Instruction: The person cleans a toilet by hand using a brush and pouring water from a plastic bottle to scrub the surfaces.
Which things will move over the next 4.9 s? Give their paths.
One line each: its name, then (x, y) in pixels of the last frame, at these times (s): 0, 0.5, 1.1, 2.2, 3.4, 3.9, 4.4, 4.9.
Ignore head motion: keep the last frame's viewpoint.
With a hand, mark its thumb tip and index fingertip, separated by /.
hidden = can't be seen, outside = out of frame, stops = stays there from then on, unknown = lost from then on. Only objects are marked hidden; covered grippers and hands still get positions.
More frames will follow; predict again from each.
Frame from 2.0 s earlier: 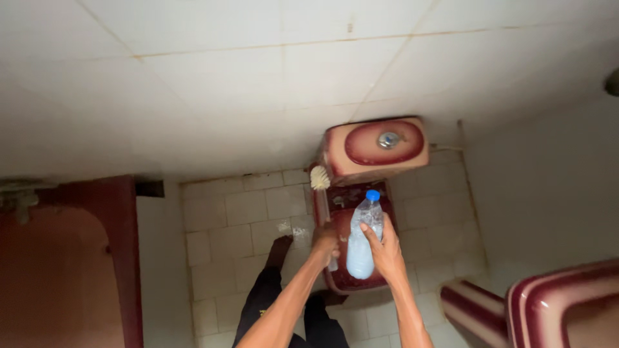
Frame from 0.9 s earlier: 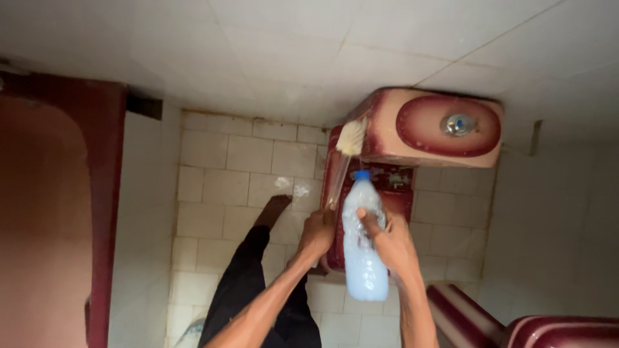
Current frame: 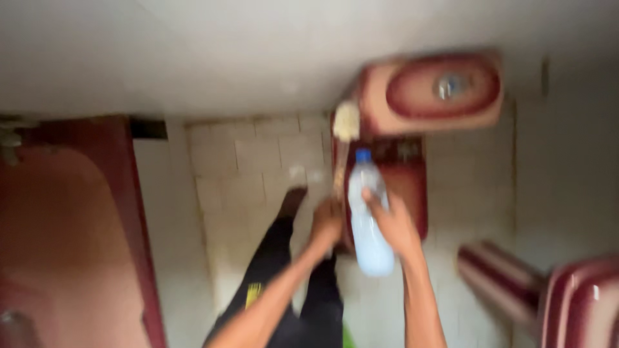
toilet brush with white bristles and clear handle: (341, 159) (338, 168) (343, 153) (341, 142) (345, 131) (339, 126) (322, 115) (327, 109)
plastic bottle with blue cap: (369, 215) (355, 223) (347, 228) (335, 208) (324, 200) (323, 196) (323, 192) (324, 188)
left hand: (337, 195)/(340, 202) (340, 198)/(341, 202) (340, 196)/(341, 204) (341, 201)/(342, 199) (323, 218)/(327, 217) (326, 189)/(331, 192) (301, 147)/(299, 152) (298, 134)/(299, 128)
right hand: (364, 192)/(365, 194) (359, 199)/(359, 196) (357, 208)/(357, 198) (346, 187)/(339, 188) (334, 179)/(336, 175) (333, 176)/(329, 174) (333, 169)/(327, 169) (334, 167)/(329, 165)

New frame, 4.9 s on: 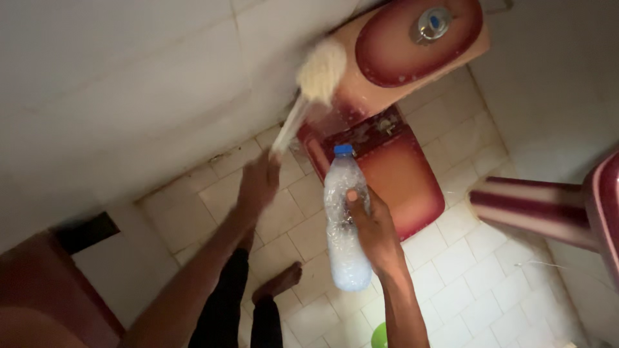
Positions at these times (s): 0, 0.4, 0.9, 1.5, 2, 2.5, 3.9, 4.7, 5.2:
toilet brush with white bristles and clear handle: (298, 116) (289, 107) (330, 88) (318, 150) (323, 133) (288, 114) (283, 103) (288, 100) (279, 118)
plastic bottle with blue cap: (347, 220) (343, 216) (334, 212) (331, 230) (341, 234) (355, 243) (356, 201) (358, 199) (381, 208)
left hand: (278, 159)/(275, 151) (258, 156)/(258, 154) (294, 131)/(292, 126) (340, 213)/(343, 219) (359, 201)/(360, 209) (286, 139)/(296, 140) (297, 128)/(292, 132) (301, 116)/(308, 113) (279, 139)/(267, 138)
right hand: (350, 191)/(338, 187) (349, 188)/(335, 187) (339, 181)/(326, 187) (336, 192)/(329, 209) (339, 205)/(334, 204) (356, 218)/(352, 208) (354, 207)/(375, 177) (353, 205)/(369, 188) (377, 211)/(396, 195)

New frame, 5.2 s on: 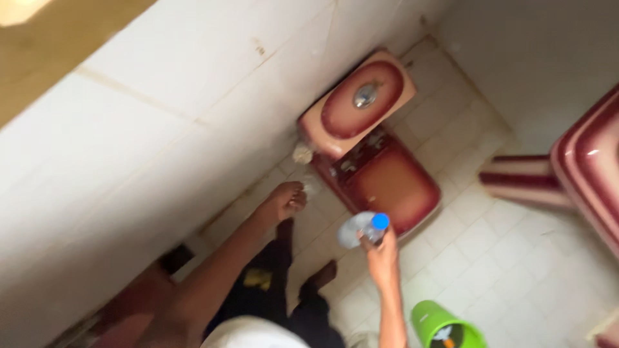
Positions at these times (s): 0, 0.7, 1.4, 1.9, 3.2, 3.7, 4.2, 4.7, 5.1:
toilet brush with white bristles and clear handle: (299, 174) (307, 171) (311, 173) (304, 178) (349, 195) (342, 203) (337, 185) (336, 183) (336, 199)
plastic bottle with blue cap: (362, 229) (353, 238) (349, 237) (354, 248) (386, 235) (406, 242) (397, 195) (383, 200) (372, 211)
left hand: (302, 188)/(293, 189) (312, 178)/(304, 182) (321, 182)/(317, 180) (310, 194)/(305, 198) (351, 204)/(347, 207) (360, 213)/(368, 219) (347, 194)/(366, 203) (357, 199)/(371, 199) (352, 208)/(364, 210)
right hand: (359, 231)/(370, 219) (350, 238)/(362, 221) (346, 236)/(356, 221) (353, 244)/(367, 227) (384, 233)/(403, 219) (398, 225)/(411, 201) (369, 183)/(374, 191) (360, 191)/(365, 183) (367, 209)/(360, 188)

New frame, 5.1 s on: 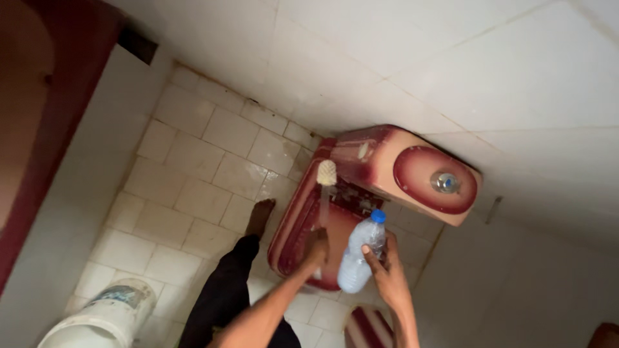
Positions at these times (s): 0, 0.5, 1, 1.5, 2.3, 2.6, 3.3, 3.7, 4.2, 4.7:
toilet brush with white bristles and clear handle: (324, 205) (319, 184) (325, 181) (348, 178) (406, 260) (388, 304) (316, 290) (336, 276) (378, 237) (374, 213)
plastic bottle with blue cap: (362, 253) (352, 227) (348, 236) (371, 264) outside outside outside outside (454, 316) (467, 312)
left hand: (326, 225)/(328, 237) (317, 201)/(317, 210) (317, 201)/(319, 212) (342, 206)/(341, 223) (396, 284)/(387, 288) (373, 324)/(365, 337) (311, 317)/(305, 320) (334, 301)/(329, 304) (380, 258)/(387, 260) (402, 230)/(404, 225)
right hand: (365, 249)/(374, 229) (353, 225)/(363, 208) (349, 234)/(359, 213) (373, 263)/(383, 242) outside outside outside (444, 347)/(445, 326) (448, 304)/(443, 287) (451, 297)/(448, 282)

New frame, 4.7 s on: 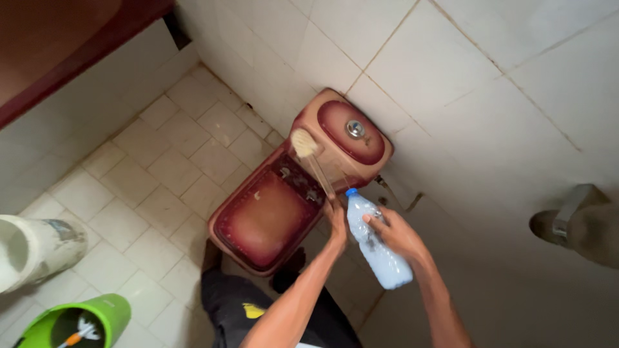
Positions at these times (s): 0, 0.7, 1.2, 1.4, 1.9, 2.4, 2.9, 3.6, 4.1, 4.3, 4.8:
toilet brush with white bristles and clear handle: (320, 177) (335, 186) (336, 181) (316, 149) (319, 171) (323, 179) (343, 214) (338, 220) (337, 211) (346, 198) (346, 203)
plastic bottle with blue cap: (376, 241) (369, 230) (374, 233) (369, 229) (372, 236) (374, 242) (391, 252) (376, 242) (415, 220) (431, 209) (409, 177)
left hand: (340, 195)/(343, 197) (367, 215)/(369, 212) (368, 213)/(369, 207) (343, 175)/(344, 176) (327, 197)/(334, 196) (337, 200)/(349, 206) (353, 234)/(369, 241) (354, 238)/(368, 248) (355, 233)/(368, 238) (363, 216)/(370, 219) (366, 220)/(377, 222)
right hand: (362, 215)/(365, 218) (363, 207)/(361, 207) (367, 209)/(368, 204) (362, 206)/(357, 207) (357, 207)/(354, 215) (362, 215)/(358, 222) (376, 226)/(375, 238) (374, 236)/(376, 210) (421, 221)/(421, 204) (432, 214)/(435, 193) (404, 180)/(414, 160)

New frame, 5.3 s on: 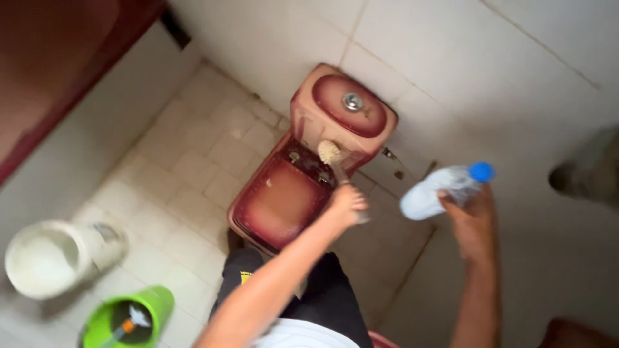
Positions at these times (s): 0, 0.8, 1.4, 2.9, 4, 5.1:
toilet brush with white bristles and clear handle: (340, 175) (322, 127) (313, 112) (299, 126) (300, 136) (314, 128)
plastic bottle with blue cap: (443, 191) (354, 257) (308, 207) (299, 195) (303, 207) (305, 209)
left hand: (352, 180)/(352, 188) (296, 123)/(284, 117) (294, 99)/(290, 86) (279, 119)/(278, 106) (281, 128)/(274, 116) (286, 121)/(283, 113)
right hand: (439, 193)/(453, 175) (370, 242)/(361, 237) (325, 192)/(325, 190) (314, 183)/(320, 181) (318, 198)/(327, 199) (321, 201)/(324, 198)

